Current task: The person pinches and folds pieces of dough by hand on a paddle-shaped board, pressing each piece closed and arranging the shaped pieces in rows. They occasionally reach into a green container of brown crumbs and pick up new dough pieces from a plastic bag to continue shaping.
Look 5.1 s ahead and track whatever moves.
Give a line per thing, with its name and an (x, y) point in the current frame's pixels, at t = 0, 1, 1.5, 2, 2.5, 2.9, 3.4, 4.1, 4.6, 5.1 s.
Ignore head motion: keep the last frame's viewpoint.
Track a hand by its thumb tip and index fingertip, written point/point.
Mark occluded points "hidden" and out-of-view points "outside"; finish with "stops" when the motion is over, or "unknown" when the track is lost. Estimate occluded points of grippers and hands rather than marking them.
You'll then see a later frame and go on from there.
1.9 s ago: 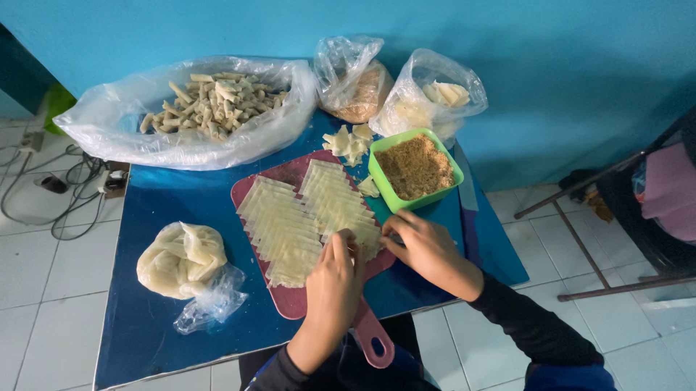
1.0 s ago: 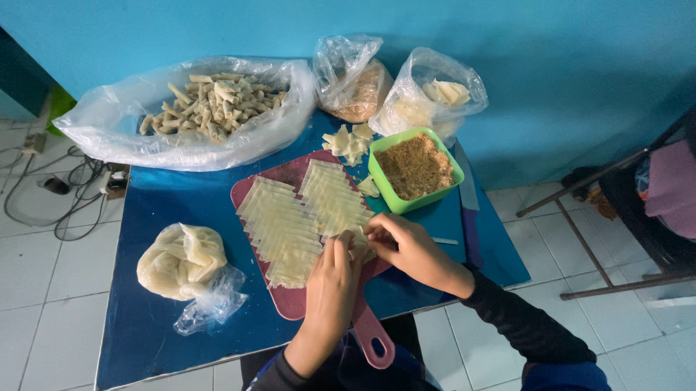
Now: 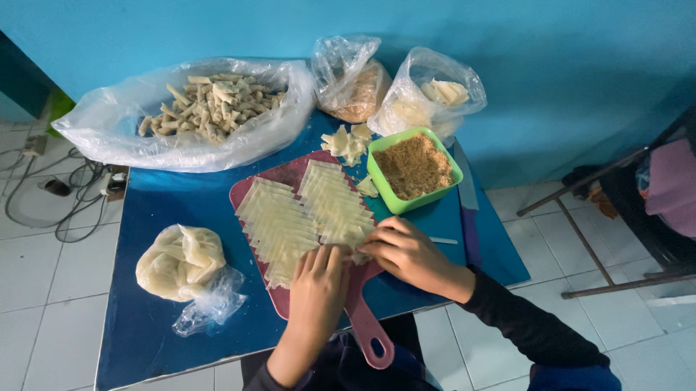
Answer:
thin pale dough wrapper: (355, 253) (352, 245) (358, 247) (358, 246) (357, 243) (356, 241) (353, 238) (353, 233) (350, 230) (341, 223)
left hand: (347, 264)/(345, 251) (356, 249)/(346, 244) (347, 256)/(352, 241) (348, 252)/(348, 245) (343, 253)/(347, 234) (348, 252)/(347, 239) (340, 250)/(340, 224) (341, 244)/(340, 226) (341, 249)/(340, 222) (334, 243)/(324, 210)
right hand: (378, 260)/(363, 249) (364, 246)/(360, 237) (368, 248)/(362, 239) (365, 247)/(364, 238) (366, 242)/(362, 234) (364, 243)/(358, 231) (363, 240)/(356, 227) (361, 233)/(355, 224) (365, 235)/(351, 221) (360, 231)/(351, 215)

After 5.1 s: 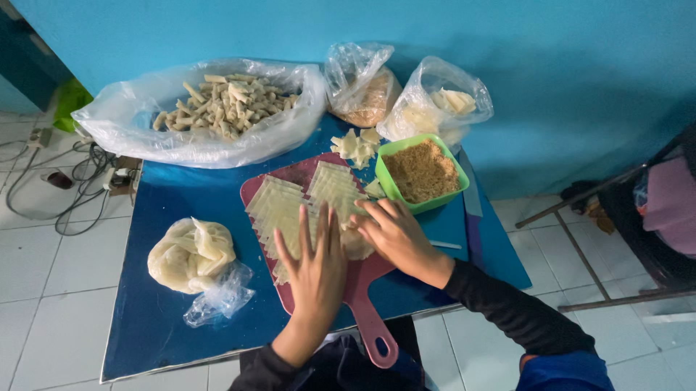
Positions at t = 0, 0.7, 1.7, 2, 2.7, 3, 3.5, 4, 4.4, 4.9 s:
left hand: (338, 244)/(330, 210) (301, 272)/(288, 247) (297, 274)/(284, 276) (293, 276)/(280, 273) (297, 278)/(284, 279) (309, 272)/(285, 273) (308, 275)/(302, 266) (304, 276)/(298, 267) (283, 279)/(279, 279) (291, 274)/(282, 280)
right hand: (364, 233)/(356, 217) (334, 138)/(332, 104) (413, 169)/(416, 168) (344, 211)/(348, 211) (319, 271)/(317, 261) (326, 264)/(323, 255) (367, 239)/(364, 233) (368, 237)/(371, 230) (370, 236)/(374, 231) (340, 257)/(342, 248)

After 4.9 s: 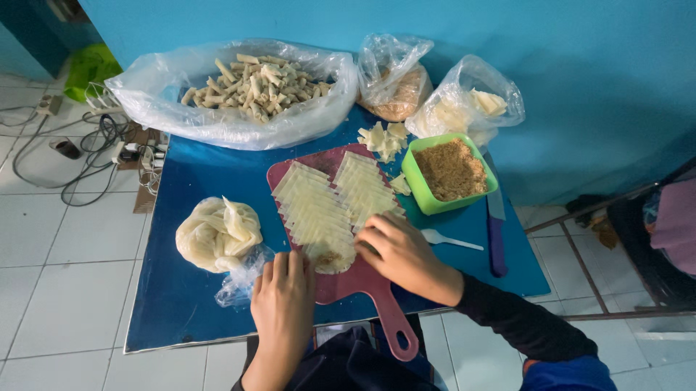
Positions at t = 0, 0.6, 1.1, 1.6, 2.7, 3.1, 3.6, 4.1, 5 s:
left hand: (307, 262)/(298, 268) (322, 256)/(318, 247) (325, 262)/(312, 242) (327, 263)/(314, 241) (329, 263)/(317, 247) (328, 263)/(317, 253) (308, 289)/(321, 258) (311, 284)/(326, 261) (315, 270)/(322, 252)
right hand: (358, 250)/(361, 241) (354, 256)/(359, 247) (353, 251)/(359, 246) (352, 254)/(352, 238) (345, 264)/(343, 254) (344, 264)/(342, 257) (351, 269)/(336, 259) (342, 266)/(337, 257) (342, 254)/(337, 242)

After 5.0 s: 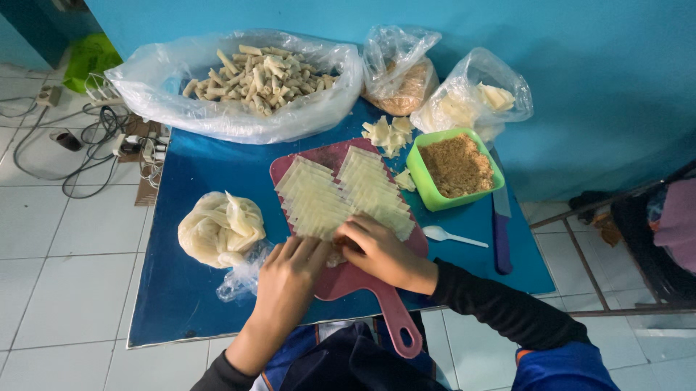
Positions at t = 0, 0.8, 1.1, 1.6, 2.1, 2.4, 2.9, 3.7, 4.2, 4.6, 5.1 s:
thin pale dough wrapper: (334, 253) (331, 253) (330, 251) (331, 245) (328, 240) (328, 238) (326, 233) (325, 220) (308, 103) hidden hidden
left hand: (318, 265)/(325, 247) (323, 257)/(319, 244) (324, 257)/(317, 244) (324, 252)/(320, 235) (313, 257)/(317, 236) (315, 258)/(320, 235) (308, 257)/(312, 231) (313, 241)/(311, 210) (310, 244)/(293, 201) (324, 254)/(330, 228) (352, 243)/(343, 235)
right hand: (345, 250)/(340, 238) (340, 257)/(336, 244) (337, 253)/(337, 245) (339, 249)/(333, 238) (339, 246)/(335, 236) (340, 245)/(333, 235) (347, 248)/(333, 231) (334, 228)/(335, 217) (338, 122)/(332, 105) (446, 158)/(438, 157) (434, 187)/(432, 182)

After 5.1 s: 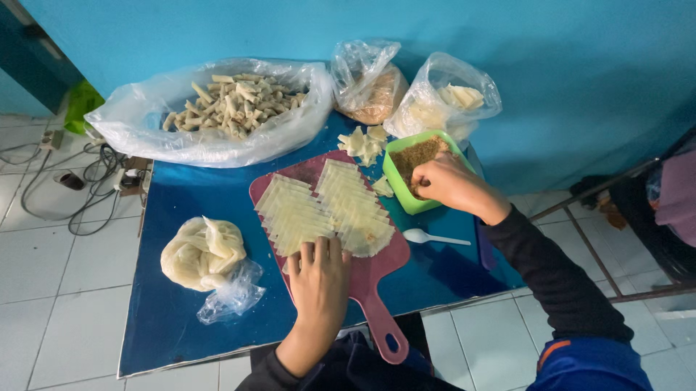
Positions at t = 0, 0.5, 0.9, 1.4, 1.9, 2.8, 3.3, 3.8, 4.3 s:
left hand: (342, 253)/(333, 246) (349, 255)/(335, 245) (352, 254)/(336, 250) (351, 255)/(338, 247) (346, 255)/(334, 248) (350, 250)/(345, 246) (356, 246)/(345, 234) (360, 243)/(353, 231) (360, 269)/(367, 244)
right hand: (419, 189)/(417, 185) (404, 186)/(406, 183) (366, 237)/(365, 229) (370, 246)/(365, 239) (371, 235)/(368, 228) (367, 243)/(367, 236) (372, 240)/(371, 232) (384, 236)/(379, 228) (390, 235)/(396, 229)

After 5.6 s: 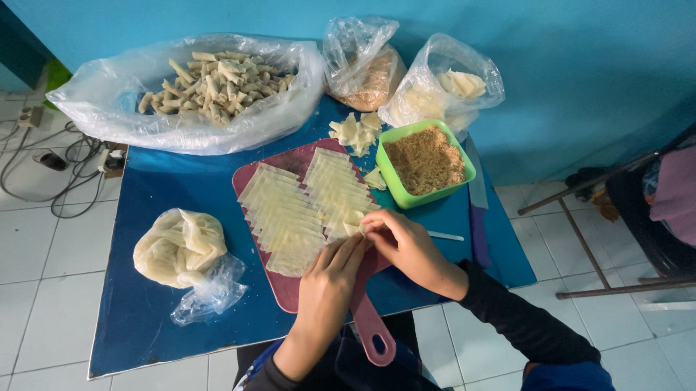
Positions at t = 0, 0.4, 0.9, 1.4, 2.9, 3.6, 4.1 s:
thin pale dough wrapper: (352, 227) (352, 228) (359, 232) (357, 231) (362, 220) (354, 214) (349, 207)
left hand: (354, 272)/(363, 236) (355, 268)/(362, 235) (353, 256)/(364, 236) (355, 233)/(343, 229) (350, 233)/(352, 222) (344, 233)/(344, 213) (344, 228)/(341, 202)
right hand: (370, 237)/(366, 220) (368, 235)/(364, 224) (377, 241)/(366, 234) (367, 232)/(365, 225) (370, 228)/(365, 219) (369, 223)/(359, 211) (367, 222)/(351, 201)

